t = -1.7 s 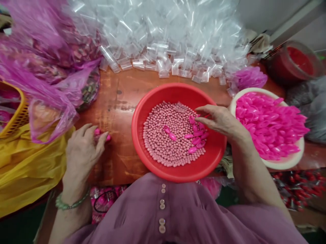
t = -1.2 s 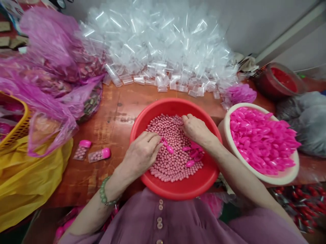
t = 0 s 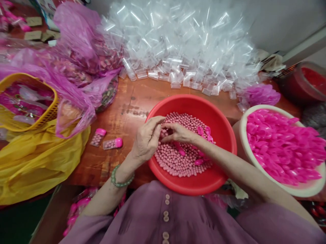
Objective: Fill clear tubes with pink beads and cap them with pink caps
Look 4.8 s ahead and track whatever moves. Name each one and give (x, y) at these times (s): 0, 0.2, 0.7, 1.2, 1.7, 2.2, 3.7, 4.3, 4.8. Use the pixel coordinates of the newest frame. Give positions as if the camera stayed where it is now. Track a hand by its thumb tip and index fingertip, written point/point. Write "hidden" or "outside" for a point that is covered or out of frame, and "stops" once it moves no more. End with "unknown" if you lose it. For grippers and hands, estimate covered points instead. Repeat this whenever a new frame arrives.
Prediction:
clear plastic tube: (164, 133) (167, 132) (173, 129) (176, 128) (180, 130) (178, 131) (166, 121) (161, 118) (165, 121)
left hand: (161, 127)/(167, 121) (162, 124)/(165, 119) (169, 132)/(170, 116) (182, 136)/(182, 131) (186, 139)/(185, 134) (187, 140)/(185, 133) (181, 128)/(175, 120) (177, 122)/(170, 117) (180, 126)/(176, 122)
right hand: (161, 142)/(159, 136) (165, 142)/(166, 134) (170, 138)/(167, 128) (178, 137)/(177, 132) (184, 126)/(182, 125) (183, 131)/(178, 119) (180, 126)/(181, 122) (178, 135)/(178, 124) (178, 122)/(180, 116)

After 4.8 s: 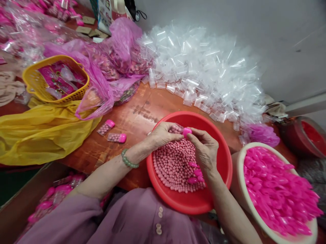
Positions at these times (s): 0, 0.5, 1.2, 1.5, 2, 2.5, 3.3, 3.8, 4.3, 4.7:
clear plastic tube: (176, 130) (179, 135) (178, 139) (179, 140) (179, 136) (178, 135) (178, 136) (174, 143) (109, 128) (109, 127)
pink cap: (187, 132) (191, 130) (184, 136) (182, 136) (184, 132) (183, 130) (181, 129) (177, 136) (109, 122) (113, 123)
left hand: (188, 138)/(184, 134) (186, 144)/(182, 142) (184, 147)/(180, 147) (183, 148)/(182, 146) (185, 145)/(178, 143) unknown
right hand: (186, 134)/(189, 129) (193, 129)/(192, 126) (185, 136)/(182, 133) (183, 136)/(181, 134) (186, 130)/(185, 128) (171, 142)/(180, 124) (172, 143)/(181, 121) (170, 144)/(177, 126) (173, 146)/(171, 139) (174, 144)/(172, 143)

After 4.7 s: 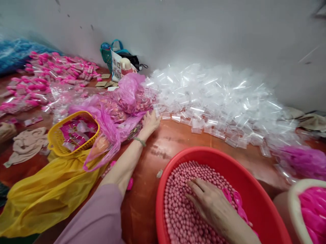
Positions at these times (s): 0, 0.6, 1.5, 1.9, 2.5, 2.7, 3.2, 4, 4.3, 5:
clear plastic tube: hidden hidden (187, 153) (194, 178) (192, 189) (192, 191) (194, 198) hidden hidden hidden
clear plastic tube: hidden hidden hidden (213, 193) (208, 198) (205, 202) (214, 194) (203, 186) (196, 198) (214, 235)
left hand: (160, 117)/(155, 112) (171, 129)/(171, 120) (189, 162)/(196, 138) (198, 191)/(208, 168) (190, 188)/(191, 184) (191, 198)/(189, 189) (188, 199)/(185, 193) (183, 185)/(182, 189) (185, 183)/(181, 187) (182, 213)/(192, 222)
right hand: (190, 191)/(187, 188) (190, 191)/(191, 193) (211, 186)/(215, 162) (209, 193)/(207, 181) (204, 194)/(203, 190) (201, 199)/(203, 197) (211, 192)/(212, 188) (203, 185)/(201, 187) (197, 200)/(191, 200) (214, 243)/(202, 234)

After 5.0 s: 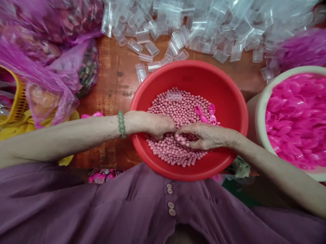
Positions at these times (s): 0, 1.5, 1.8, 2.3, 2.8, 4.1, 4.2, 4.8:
clear plastic tube: hidden (176, 111) (175, 107) (162, 105) (148, 112) (155, 105) (160, 106) (149, 105)
clear plastic tube: (182, 139) (175, 120) (173, 122) (167, 125) stops
pink cap: hidden hidden hidden hidden hidden (193, 108) (188, 106) (170, 106)
pink cap: hidden hidden hidden hidden hidden (208, 86) (204, 82) (195, 82)
left hand: (162, 135)/(172, 138) (177, 109)/(190, 104) (177, 119)/(189, 98) (176, 114)/(181, 99) (176, 126)/(183, 107) (177, 110)/(174, 101) (180, 111)/(175, 104) (176, 110)/(171, 101)
right hand: (186, 144)/(177, 142) (177, 127)/(172, 124) (176, 130)/(166, 123) (188, 125)/(179, 111) (167, 113)/(167, 106) (198, 89)/(200, 89) (192, 85)/(195, 84) (175, 111)/(166, 97)

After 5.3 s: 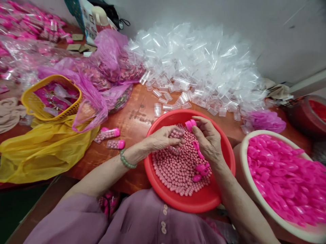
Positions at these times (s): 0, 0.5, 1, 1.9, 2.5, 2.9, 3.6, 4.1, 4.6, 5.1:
clear plastic tube: (177, 134) (174, 134) (176, 135) (169, 148) (105, 138) stops
clear plastic tube: (174, 149) hidden hidden hidden (176, 146) (162, 150) (170, 143) (173, 143) (175, 145) (177, 144)
pink cap: (190, 126) (180, 129) (179, 129) (171, 138) (111, 134) stops
pink cap: hidden hidden hidden hidden hidden hidden hidden hidden (197, 145) (199, 151)
left hand: (186, 143)/(183, 135) (187, 142)/(184, 137) (187, 138)/(181, 142) (168, 123)/(175, 145) (118, 131)/(117, 133) (150, 138)/(153, 130) (176, 148)/(180, 140) (180, 149)/(176, 151) (183, 151)/(184, 148) (185, 150)/(184, 148)
right hand: (192, 127)/(191, 118) (183, 132)/(179, 125) (172, 142)/(177, 121) (163, 153)/(163, 127) (172, 153)/(175, 148) (164, 155)/(162, 155) (173, 150)/(166, 145) (175, 149)/(171, 141) (198, 149)/(198, 148) (198, 154)/(196, 147)

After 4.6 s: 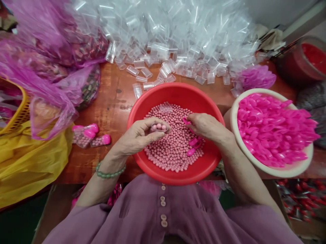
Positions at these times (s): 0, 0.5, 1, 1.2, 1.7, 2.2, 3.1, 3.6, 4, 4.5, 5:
clear plastic tube: (159, 127) (163, 126) (164, 128) (164, 130) (164, 130) (156, 124) (160, 125) (158, 128) (155, 128) (153, 130) (151, 133)
pink cap: (186, 121) (190, 127) (174, 125) (173, 124) (177, 113) (179, 108) (176, 113) (158, 118) (154, 117) (151, 121) (151, 122)
left hand: (167, 132)/(169, 129) (171, 131)/(170, 129) (177, 134)/(170, 130) (180, 138)/(170, 134) (176, 140)/(174, 130) (153, 115)/(169, 116) (164, 129)/(170, 124) (163, 130)/(168, 128) (157, 123)/(164, 126) (156, 124)/(165, 130) (152, 110)/(155, 119)
right hand: (188, 124)/(188, 123) (189, 130)/(186, 124) (180, 129)/(172, 121) (174, 129)/(170, 121) (178, 115)/(175, 104) (180, 109)/(179, 99) (179, 115)/(169, 109) (162, 118)/(154, 112) (152, 137)/(147, 109) (152, 137)/(146, 112) (147, 137)/(141, 113)

